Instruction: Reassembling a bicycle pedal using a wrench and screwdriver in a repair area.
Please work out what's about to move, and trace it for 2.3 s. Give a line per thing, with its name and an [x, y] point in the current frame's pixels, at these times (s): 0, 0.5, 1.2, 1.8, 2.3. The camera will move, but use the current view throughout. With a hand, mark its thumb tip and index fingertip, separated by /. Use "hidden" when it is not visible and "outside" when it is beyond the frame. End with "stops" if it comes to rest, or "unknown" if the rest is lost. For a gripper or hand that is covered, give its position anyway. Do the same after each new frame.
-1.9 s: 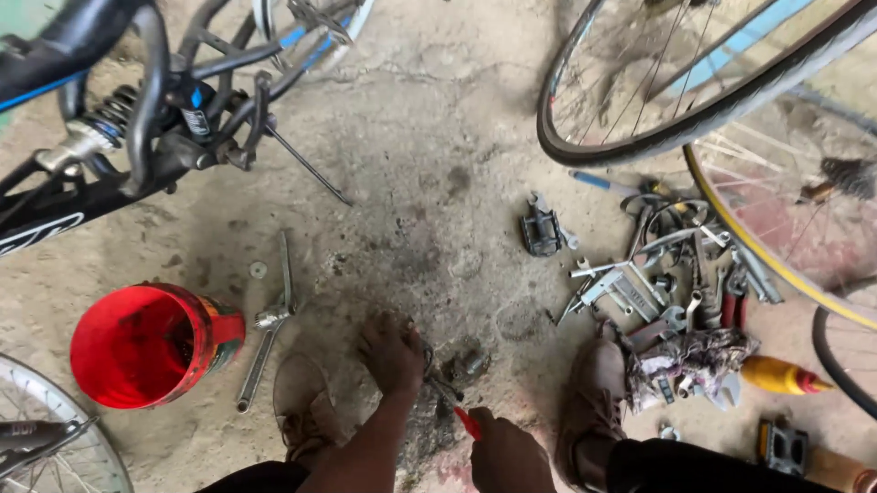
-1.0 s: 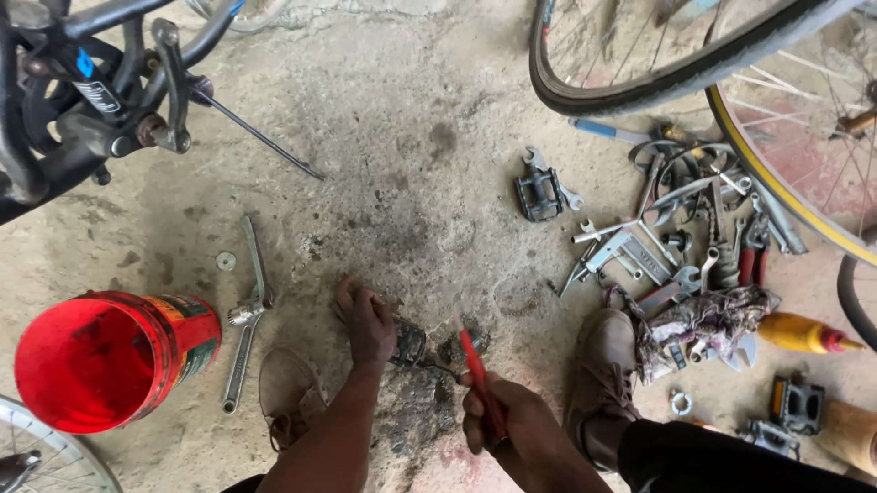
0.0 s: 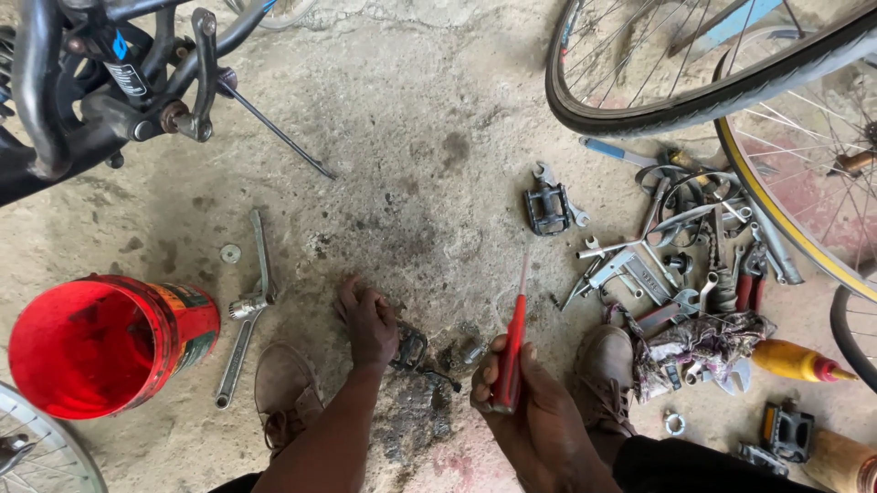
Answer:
red-handled screwdriver: [517, 322] [580, 309] [721, 284] outside outside
black bicycle pedal: [407, 346] [408, 345] [423, 296] [385, 400] [369, 316]
left hand: [383, 311]/[381, 311] [398, 315]/[380, 299] [448, 322]/[413, 283] [309, 344]/[383, 364] [266, 306]/[350, 263]
right hand: [533, 344]/[495, 347] [554, 340]/[533, 334] [667, 333]/[623, 313] outside outside

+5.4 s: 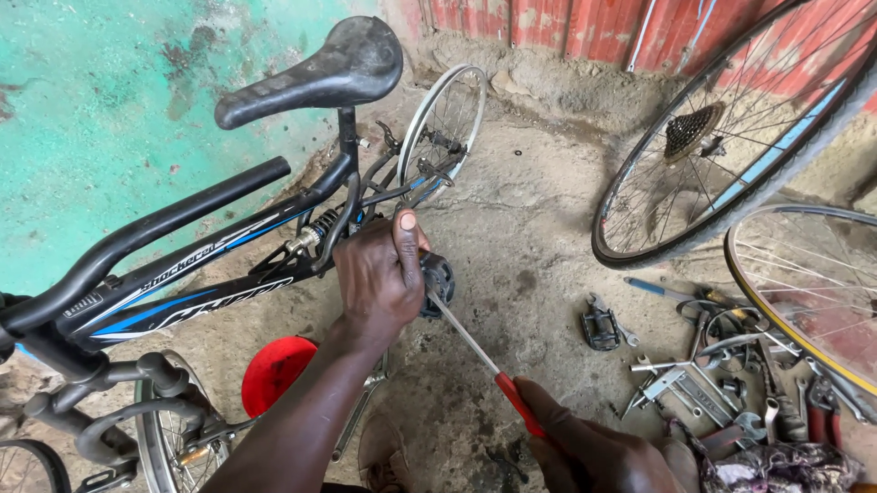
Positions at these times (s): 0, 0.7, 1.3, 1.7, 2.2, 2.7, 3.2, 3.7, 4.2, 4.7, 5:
red-handled screwdriver: [499, 377] [491, 373] [510, 433] [500, 454] [505, 457] [507, 454] [507, 445] [509, 445] [510, 452] [502, 439] [496, 453]
black bicycle pedal: [432, 283] [430, 288] [459, 390] [466, 435] [466, 437] [470, 433] [471, 426] [468, 430] [468, 434] [469, 436] [472, 441]
left hand: [410, 217]/[422, 252] [414, 226]/[419, 259] [454, 349]/[446, 378] [465, 399]/[457, 418] [464, 406]/[464, 402] [459, 414]/[463, 407] [460, 408]/[462, 405] [461, 414]/[464, 407] [462, 417]/[465, 411] [465, 415]/[465, 411] [470, 414]/[468, 409]
right hand: [550, 454]/[525, 390] [529, 441]/[516, 388] [525, 458]/[510, 446] [513, 471]/[502, 458] [514, 470]/[503, 460] [521, 464]/[510, 459] [522, 455]/[514, 451] [523, 450]/[510, 446] [528, 461]/[515, 455] [511, 445]/[494, 438] [507, 448]/[510, 449]

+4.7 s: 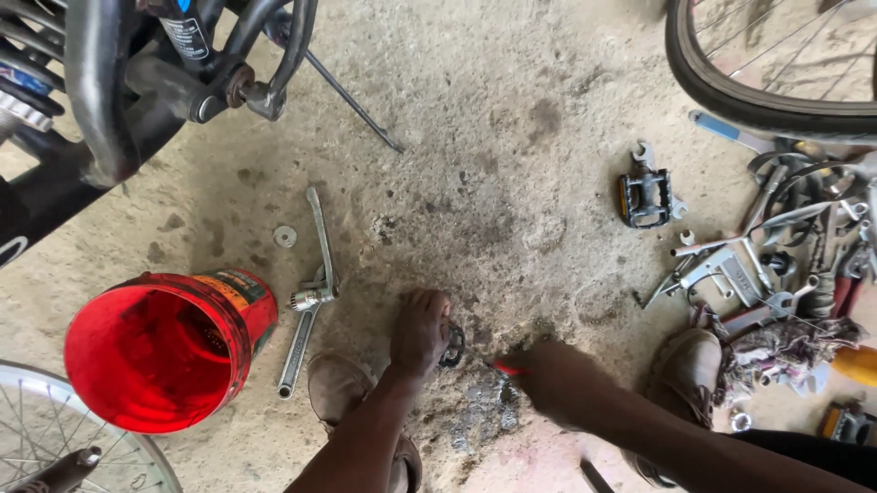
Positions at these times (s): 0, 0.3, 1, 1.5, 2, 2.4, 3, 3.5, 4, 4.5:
red-handled screwdriver: [503, 367] [491, 376] [710, 419] outside hidden hidden hidden hidden hidden hidden
black bicycle pedal: [449, 345] [456, 356] [446, 333] [488, 318] hidden hidden hidden hidden hidden hidden
left hand: [443, 315]/[443, 314] [451, 318]/[448, 313] [442, 370]/[462, 314] [521, 269]/[484, 282] unknown
right hand: [517, 379]/[489, 361] [507, 372]/[510, 369] outside/[826, 476] outside unknown

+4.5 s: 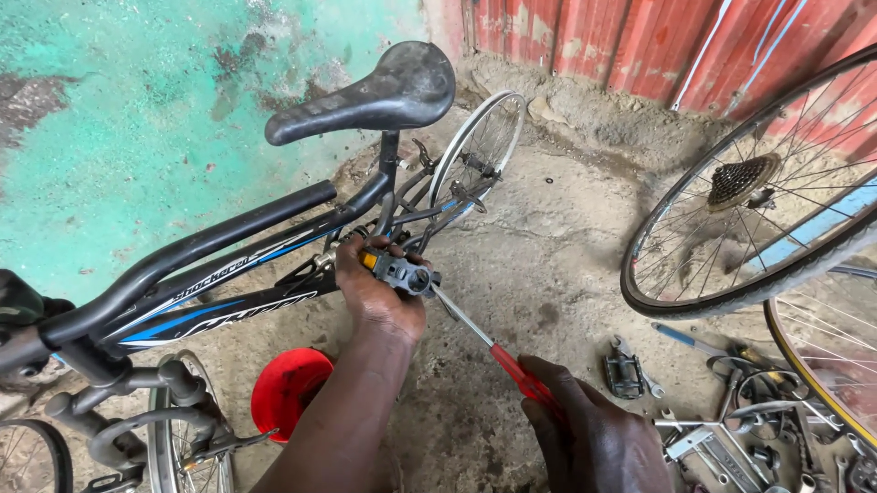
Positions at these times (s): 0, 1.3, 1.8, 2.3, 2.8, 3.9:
red-handled screwdriver: [495, 348] [484, 374] [480, 376] [490, 357] stops
black bicycle pedal: [401, 273] [409, 291] [407, 294] [393, 281] [413, 294] [396, 276]
left hand: [351, 241]/[375, 242] [385, 251]/[386, 258] [385, 254]/[388, 255] [366, 244]/[373, 254] [404, 246]/[411, 268] [362, 238]/[373, 246]
right hand: [534, 414]/[529, 368] [550, 470]/[502, 372] [501, 443]/[498, 379] [531, 422]/[506, 381] [530, 417]/[498, 365] [533, 434]/[517, 372]

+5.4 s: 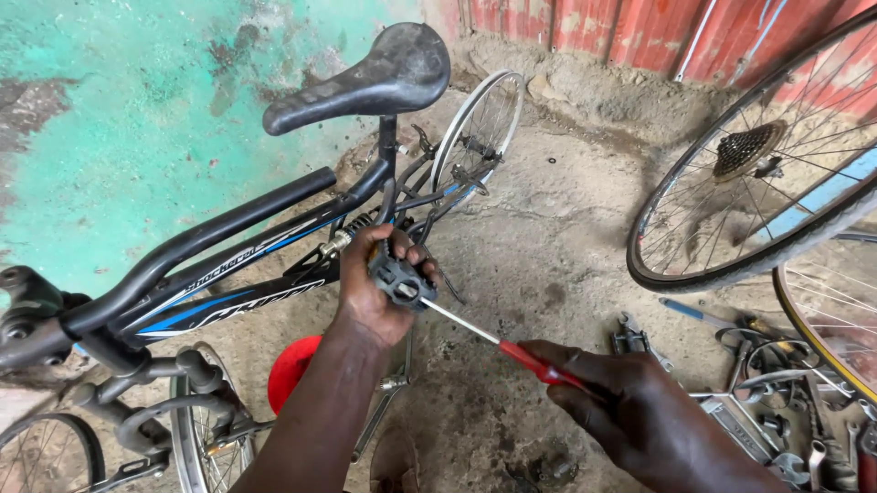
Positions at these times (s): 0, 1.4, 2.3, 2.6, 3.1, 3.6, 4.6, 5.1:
red-handled screwdriver: [503, 345] outside [575, 485] [575, 484] [574, 480] [567, 470] [555, 470] [563, 466]
black bicycle pedal: [400, 279] [537, 463] [548, 439] [548, 437] [548, 437] [545, 437] [542, 438] [551, 437]
left hand: [385, 228]/[392, 251] [519, 429]/[537, 450] [528, 411]/[548, 429] stops
right hand: [560, 398]/[522, 351] outside outside outside outside outside/[574, 473] outside/[569, 477] outside/[573, 472]

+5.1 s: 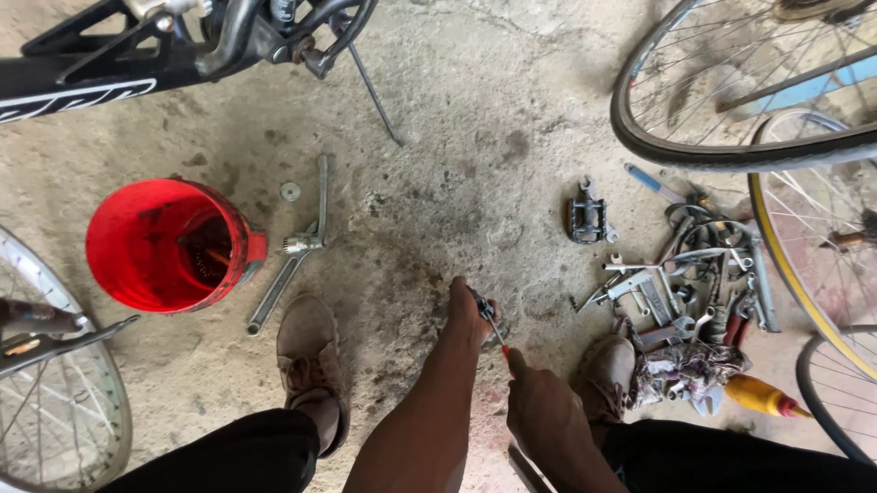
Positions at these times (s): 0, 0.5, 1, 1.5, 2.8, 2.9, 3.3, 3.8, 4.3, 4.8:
red-handled screwdriver: [504, 348] [506, 351] [521, 355] [523, 365] [520, 362] [520, 362] [521, 361] [520, 360] [518, 361] [516, 353]
right hand: [518, 390]/[515, 353] [521, 390]/[512, 353] [540, 388]/[528, 360] [548, 401]/[542, 382] [535, 408]/[534, 379] [539, 409]/[534, 380] [538, 400]/[526, 407] [536, 407]/[535, 378] [531, 408]/[538, 371] [524, 383]/[531, 375]

